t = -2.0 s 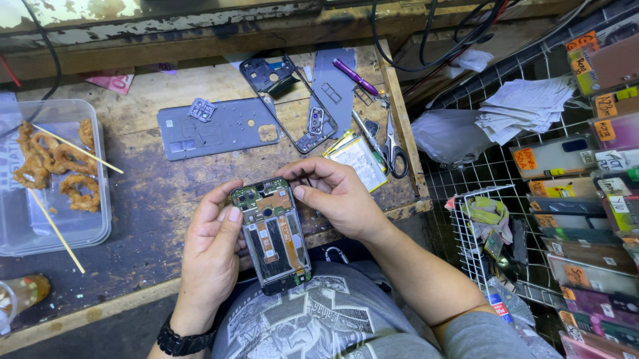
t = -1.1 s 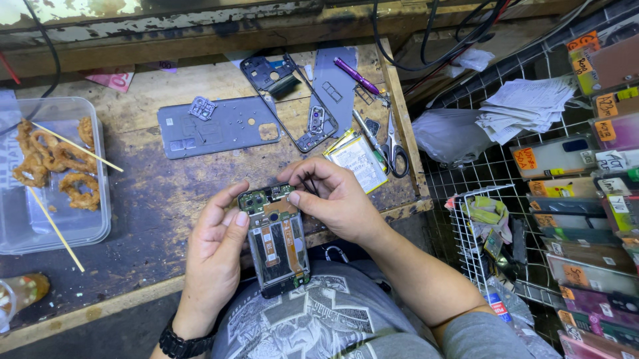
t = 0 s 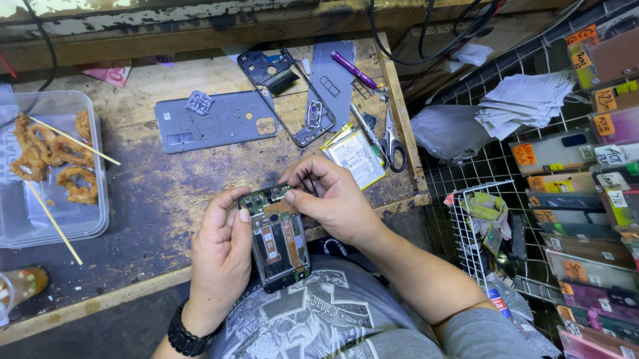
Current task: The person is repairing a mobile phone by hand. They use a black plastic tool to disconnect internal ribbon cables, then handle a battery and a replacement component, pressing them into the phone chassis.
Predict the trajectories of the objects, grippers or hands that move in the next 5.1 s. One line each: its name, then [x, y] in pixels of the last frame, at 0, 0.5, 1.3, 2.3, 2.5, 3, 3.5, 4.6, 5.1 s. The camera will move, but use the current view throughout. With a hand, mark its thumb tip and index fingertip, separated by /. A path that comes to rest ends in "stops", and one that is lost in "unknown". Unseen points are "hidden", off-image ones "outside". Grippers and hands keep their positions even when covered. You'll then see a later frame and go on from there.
left hand: [248, 213]/[249, 192] [264, 217]/[251, 192] [256, 212]/[244, 190] stops

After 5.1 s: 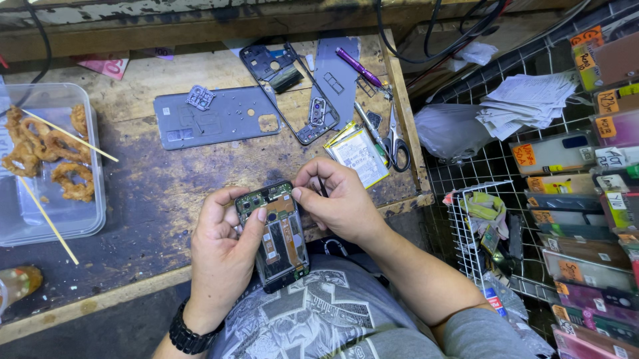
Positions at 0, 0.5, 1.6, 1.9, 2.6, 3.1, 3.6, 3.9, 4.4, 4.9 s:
opened phone chassis with exposed circuit board: [275, 237] [275, 236] [273, 237] [273, 237] [275, 237] [274, 237] [274, 237] [273, 237] [242, 228] [241, 192]
black tweezers: [323, 187] [318, 192] [324, 189] [324, 188] [322, 189] [320, 186] [317, 184] [317, 183] [307, 176] [310, 188]
left hand: [261, 213]/[249, 192] [262, 214]/[248, 190] [262, 215]/[248, 191] [262, 215]/[249, 191] [263, 216]/[250, 192] [263, 215]/[250, 191] [262, 215]/[249, 191] [262, 215]/[249, 191] [245, 191]/[239, 160] [251, 226]/[223, 165]
right hand: [293, 194]/[298, 188] [288, 198]/[295, 189] [296, 197]/[297, 186] [296, 196]/[296, 186] [296, 194]/[291, 187] [294, 193]/[291, 188] [292, 192]/[291, 187] [291, 193]/[292, 189] [278, 182]/[275, 176] [283, 169]/[286, 171]

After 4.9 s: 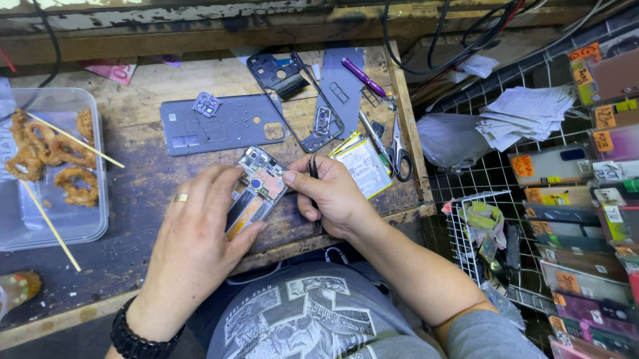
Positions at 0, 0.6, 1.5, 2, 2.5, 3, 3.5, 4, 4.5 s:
opened phone chassis with exposed circuit board: [250, 194] [255, 192] [249, 181] [251, 191] stops
black tweezers: [316, 192] [315, 185] [296, 133] [289, 139] stops
left hand: [260, 227]/[235, 167] [259, 226]/[242, 170] [228, 151]/[224, 132] [231, 157]/[230, 138] [234, 158]/[232, 140] stops
right hand: [290, 173]/[292, 175] [288, 185]/[285, 176] [266, 135]/[259, 124] [260, 140]/[255, 137] [263, 136]/[260, 141] [262, 137]/[259, 141] [263, 135]/[259, 139] [264, 135]/[258, 136] [262, 140]/[255, 137]

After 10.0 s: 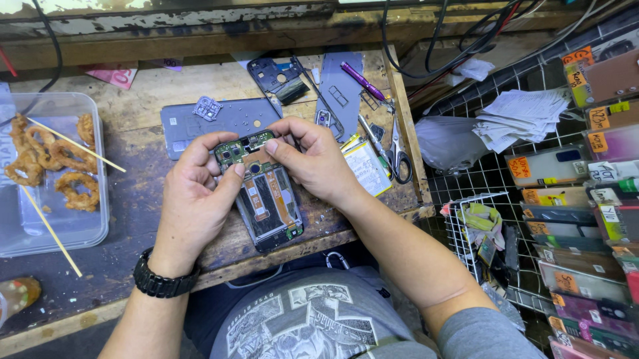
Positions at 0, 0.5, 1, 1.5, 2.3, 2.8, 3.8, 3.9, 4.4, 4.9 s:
opened phone chassis with exposed circuit board: [260, 191] [257, 186] [257, 185] [258, 186] [251, 182] [251, 182] [251, 186] [249, 185] [254, 184] [261, 187]
black tweezers: [298, 145] [289, 154] [285, 154] [283, 154] [270, 190] hidden hidden hidden [295, 157] [295, 157]
left hand: [242, 167]/[237, 136] [239, 163]/[231, 131] [238, 164]/[227, 128] [243, 169]/[229, 130] [233, 164]/[222, 122] [232, 164]/[224, 122] [232, 166]/[225, 128] [230, 164]/[223, 127] [237, 164]/[227, 126] [246, 168]/[238, 130]
right hand: [269, 144]/[262, 135] [261, 164]/[257, 123] [255, 174]/[255, 115] [251, 172]/[255, 118] [273, 187]/[248, 163] [268, 184]/[239, 165] [261, 188]/[241, 171] [269, 184]/[248, 164] [270, 162]/[265, 125] [269, 161]/[262, 135]

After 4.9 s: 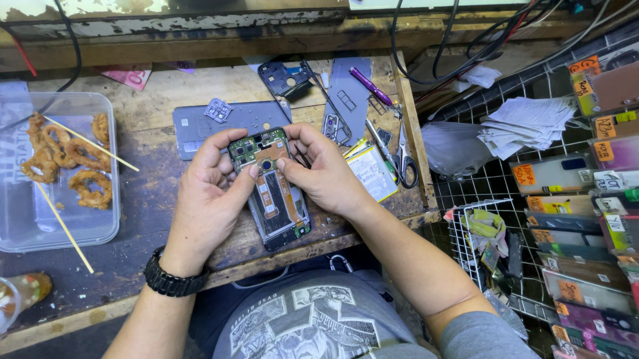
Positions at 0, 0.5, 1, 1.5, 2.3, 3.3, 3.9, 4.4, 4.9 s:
opened phone chassis with exposed circuit board: [270, 188] [264, 179] [265, 171] [261, 161] [254, 154] stops
black tweezers: [304, 160] [309, 156] [315, 152] [320, 175] [329, 214] stops
silver battery with yellow edges: [372, 175] [372, 175] [372, 175] [372, 175] [369, 178] [370, 184] [311, 180] [289, 178] [388, 161]
left hand: [256, 169]/[249, 132] [256, 175]/[231, 121] [254, 177]/[242, 134] [247, 170]/[238, 130] stops
right hand: [278, 163]/[272, 138] [280, 160]/[277, 129] [286, 157]/[279, 135] [322, 200]/[315, 177] [360, 199]/[388, 159] [373, 187]/[386, 164] [330, 180]/[326, 151] [309, 176]/[305, 148] [401, 157]/[403, 135]

